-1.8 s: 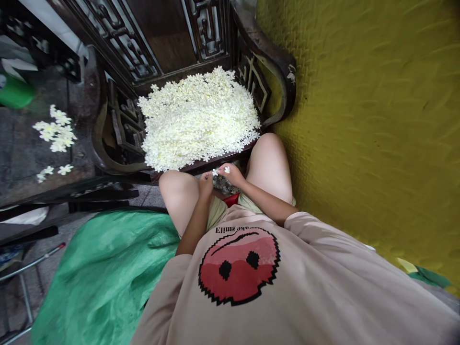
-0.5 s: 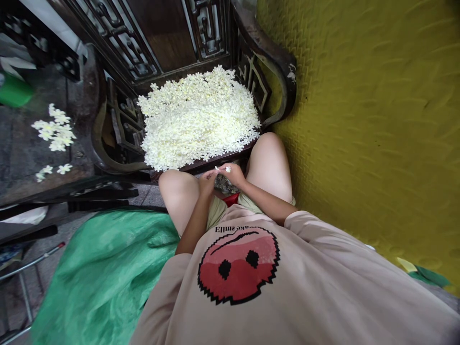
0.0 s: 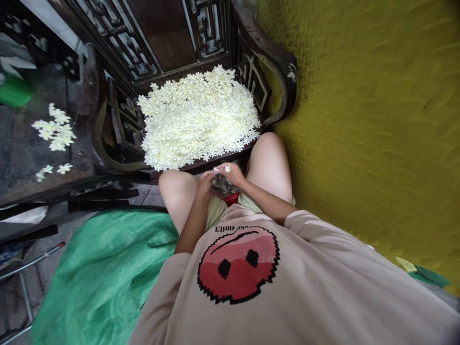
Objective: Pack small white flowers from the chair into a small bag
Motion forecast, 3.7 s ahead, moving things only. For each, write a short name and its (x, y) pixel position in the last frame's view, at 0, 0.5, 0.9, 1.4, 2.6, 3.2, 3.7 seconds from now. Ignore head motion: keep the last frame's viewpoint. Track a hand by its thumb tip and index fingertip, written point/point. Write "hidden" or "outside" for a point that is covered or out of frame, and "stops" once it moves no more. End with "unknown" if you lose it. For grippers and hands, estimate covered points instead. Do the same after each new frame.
left hand: (216, 170)/(214, 176) (218, 171)/(216, 173) (217, 172)/(216, 171) (216, 172)/(214, 175) (225, 176)/(223, 177) (203, 172)/(198, 166) (214, 175)/(212, 171)

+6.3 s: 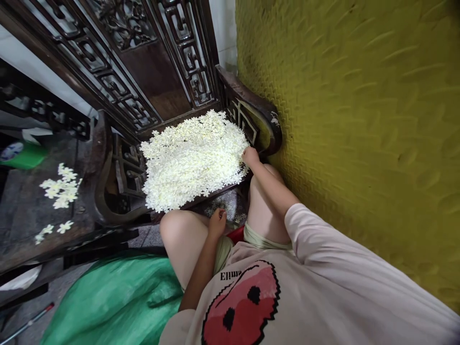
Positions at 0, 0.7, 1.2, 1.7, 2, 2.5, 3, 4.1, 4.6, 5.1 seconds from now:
left hand: (224, 212)/(226, 212) (219, 208)/(217, 208) (218, 207)/(215, 208) (165, 172)/(160, 173) (204, 202)/(202, 200) (217, 207)/(217, 210) unknown

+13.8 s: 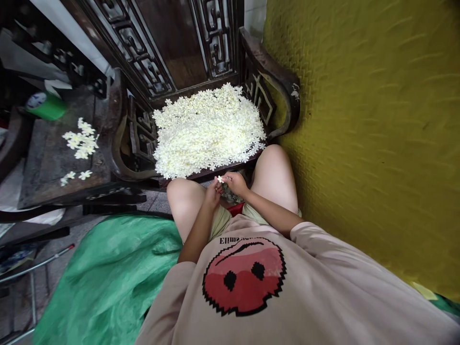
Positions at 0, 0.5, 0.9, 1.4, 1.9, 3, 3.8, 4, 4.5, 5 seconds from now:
left hand: (216, 173)/(218, 183) (217, 174)/(219, 181) (216, 174)/(220, 175) (216, 174)/(219, 175) (219, 175)/(222, 175) (221, 178)/(220, 179) stops

